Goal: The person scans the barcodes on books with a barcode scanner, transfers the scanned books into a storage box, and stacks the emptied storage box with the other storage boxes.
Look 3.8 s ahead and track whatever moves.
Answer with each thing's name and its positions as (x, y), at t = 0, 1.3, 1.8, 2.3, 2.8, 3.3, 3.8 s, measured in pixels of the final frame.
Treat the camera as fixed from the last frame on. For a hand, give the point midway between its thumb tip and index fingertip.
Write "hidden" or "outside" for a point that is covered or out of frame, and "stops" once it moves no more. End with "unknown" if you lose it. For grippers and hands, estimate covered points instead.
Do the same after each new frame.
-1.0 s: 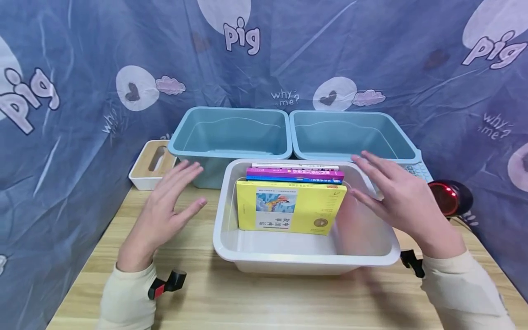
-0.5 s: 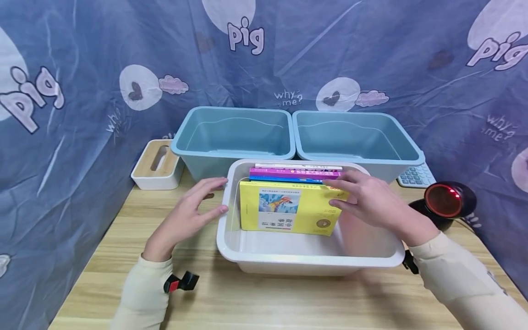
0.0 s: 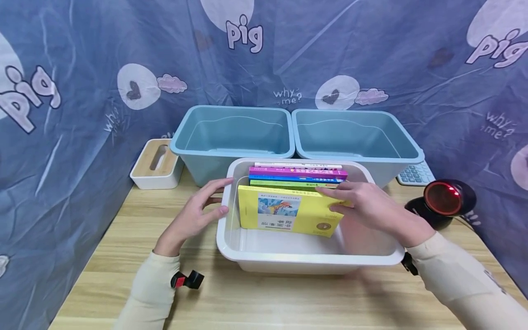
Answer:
yellow book: (291, 212) (347, 162) (398, 188) (446, 213) (417, 224) stops
right hand: (330, 203) (425, 166) unknown

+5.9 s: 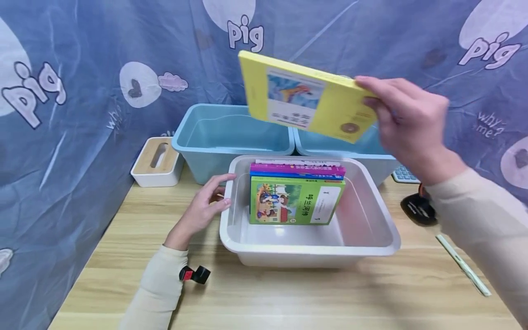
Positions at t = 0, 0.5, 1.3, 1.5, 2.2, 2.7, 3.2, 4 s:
yellow book: (307, 99) (231, 124) (228, 147) (229, 148) (238, 148) stops
right hand: (369, 87) (267, 107) (263, 145) (263, 143) (284, 136) (332, 175) (340, 189) (327, 197)

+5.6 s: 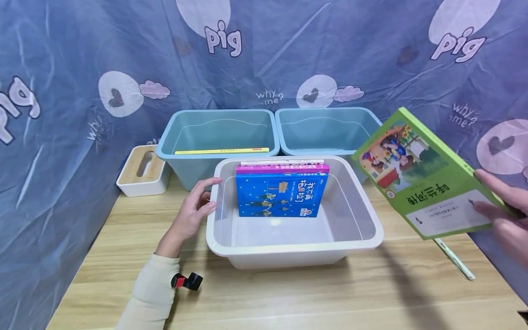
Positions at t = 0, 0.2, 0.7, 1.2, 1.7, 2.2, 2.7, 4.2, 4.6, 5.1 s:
green book: hidden (419, 199) (404, 214) (403, 216) (402, 216) (415, 178) hidden (211, 141) (216, 147) hidden

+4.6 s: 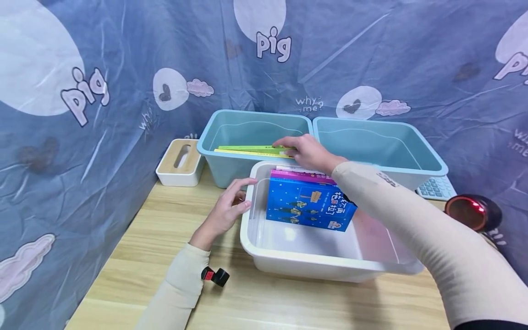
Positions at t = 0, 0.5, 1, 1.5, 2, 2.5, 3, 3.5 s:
right hand: (283, 148) (283, 149) (289, 144) (326, 148) (348, 188) (351, 198) (347, 201) (345, 203)

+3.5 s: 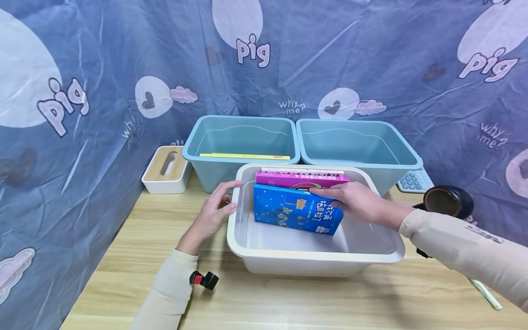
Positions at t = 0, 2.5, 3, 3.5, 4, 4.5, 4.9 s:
blue book: (299, 209) hidden (430, 231) (428, 234) (428, 234) (428, 233) (440, 219)

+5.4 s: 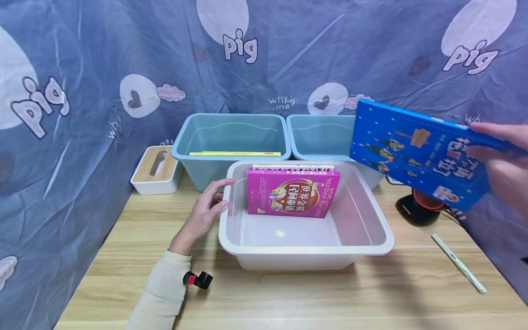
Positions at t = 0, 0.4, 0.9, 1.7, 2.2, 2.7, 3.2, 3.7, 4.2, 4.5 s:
blue book: (425, 154) (348, 124) (273, 114) (233, 130) (235, 143) (232, 148) (231, 151) (242, 148) stops
right hand: (476, 121) (394, 96) (306, 89) (264, 113) (263, 137) (260, 146) (261, 149) (276, 136) (307, 155) (317, 170)

